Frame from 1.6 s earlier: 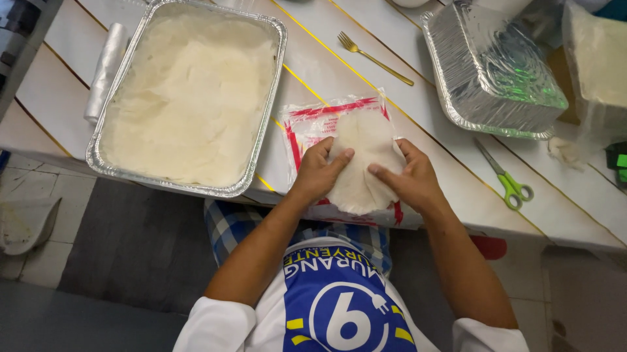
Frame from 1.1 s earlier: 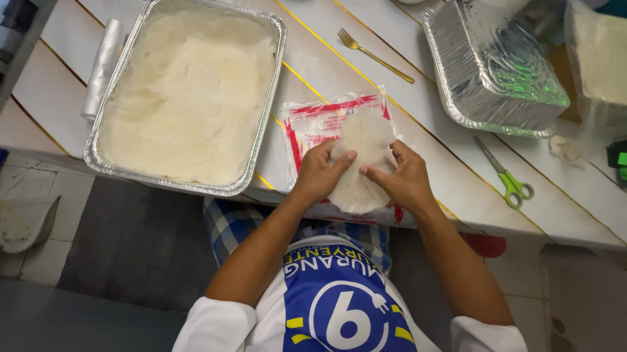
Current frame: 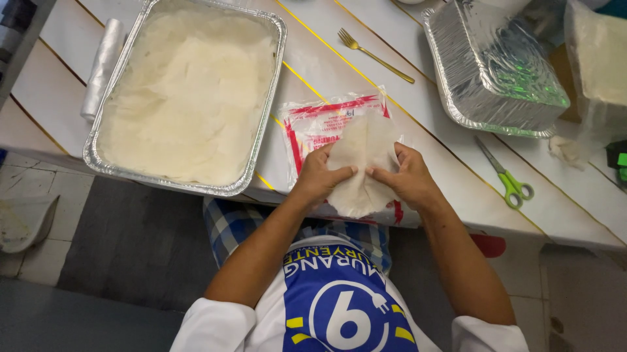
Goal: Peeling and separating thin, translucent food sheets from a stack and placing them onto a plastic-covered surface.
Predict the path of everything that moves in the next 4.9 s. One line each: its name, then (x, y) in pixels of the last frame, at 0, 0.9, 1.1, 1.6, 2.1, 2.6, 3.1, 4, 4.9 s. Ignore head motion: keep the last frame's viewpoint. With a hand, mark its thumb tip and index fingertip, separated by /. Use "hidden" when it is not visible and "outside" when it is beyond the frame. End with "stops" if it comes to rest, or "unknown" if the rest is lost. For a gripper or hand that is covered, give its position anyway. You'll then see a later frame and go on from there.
left hand: (358, 169)/(351, 153) (355, 159)/(349, 157) (355, 159)/(351, 157) (358, 162)/(355, 160) (354, 158)/(349, 159) (354, 156)/(348, 156) (362, 165)/(352, 160) (369, 162)/(358, 153) (369, 148)/(359, 147)

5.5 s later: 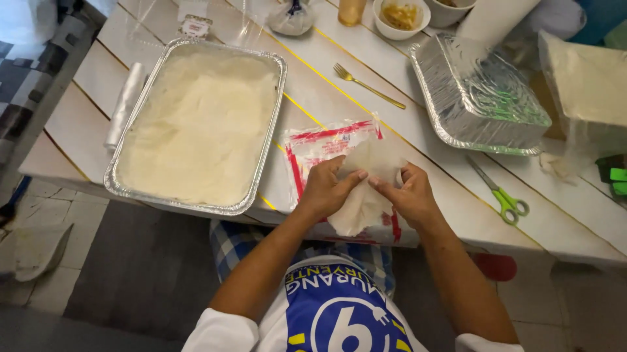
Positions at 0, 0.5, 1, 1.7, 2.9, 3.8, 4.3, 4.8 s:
stack of thin round translucent wrappers: (365, 187) (370, 188) (368, 189) (365, 191) (362, 195) stops
right hand: (360, 178)/(370, 174) (370, 176)/(378, 173) (367, 174)/(374, 171) (367, 181)/(376, 173) (368, 171)/(372, 176) (369, 169)/(372, 174) (369, 173)/(372, 176) (365, 183)/(369, 181)

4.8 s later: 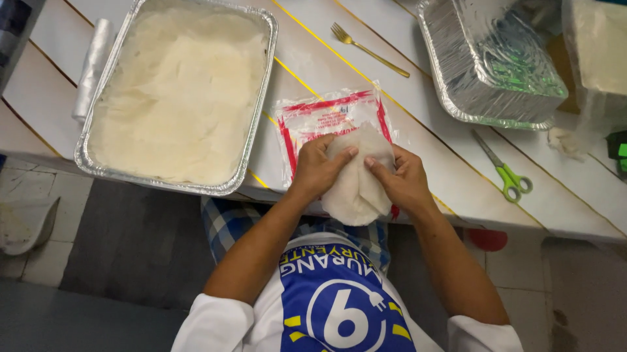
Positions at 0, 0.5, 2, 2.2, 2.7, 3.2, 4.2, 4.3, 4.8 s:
left hand: (354, 150)/(350, 149) (360, 175)/(346, 155) (356, 171)/(350, 159) (355, 170)/(348, 159) (362, 172)/(357, 161) (364, 170)/(358, 161) (363, 172)/(356, 165) stops
right hand: (362, 160)/(366, 158) (355, 176)/(365, 160) (358, 169)/(369, 162) (358, 168)/(371, 161) (366, 169)/(379, 162) stops

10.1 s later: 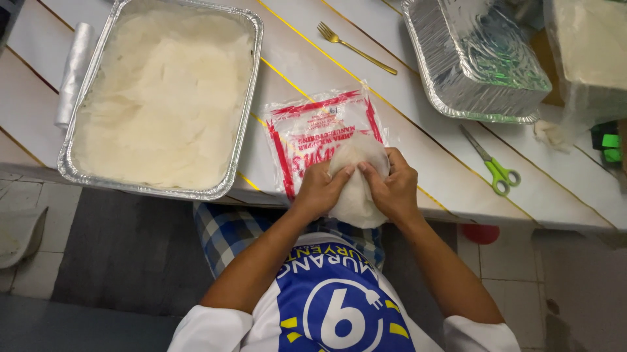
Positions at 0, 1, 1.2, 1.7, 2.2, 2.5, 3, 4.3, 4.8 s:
stack of thin round translucent wrappers: (359, 181) (358, 179) (357, 181) (356, 178) (354, 176) (354, 177) (351, 174) stops
left hand: (350, 168)/(348, 180) (350, 166)/(350, 176) (349, 165)/(348, 175) (355, 178)/(344, 169) (355, 176)/(343, 167) (354, 177)/(342, 170) (348, 173)/(338, 165) stops
right hand: (360, 160)/(373, 158) (360, 161)/(371, 159) (358, 160)/(370, 156) (362, 167)/(372, 162) (356, 172)/(371, 159) (356, 168)/(366, 158) (355, 167)/(366, 155) (356, 175)/(370, 167) (351, 168)/(363, 161)

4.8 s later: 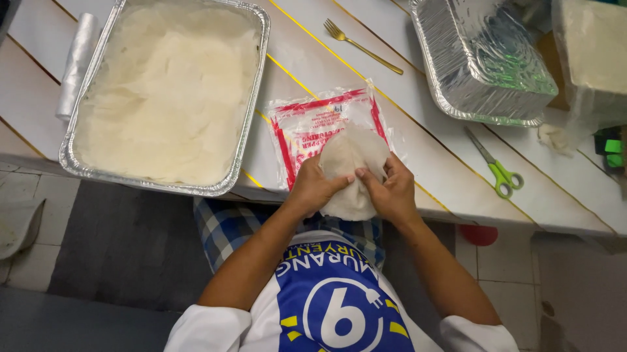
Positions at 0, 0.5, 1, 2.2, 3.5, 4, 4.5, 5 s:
left hand: (355, 178)/(345, 165) (352, 176)/(344, 163) (353, 173)/(342, 161) (358, 176)/(343, 161) (353, 169)/(345, 169) (353, 161)/(343, 164) stops

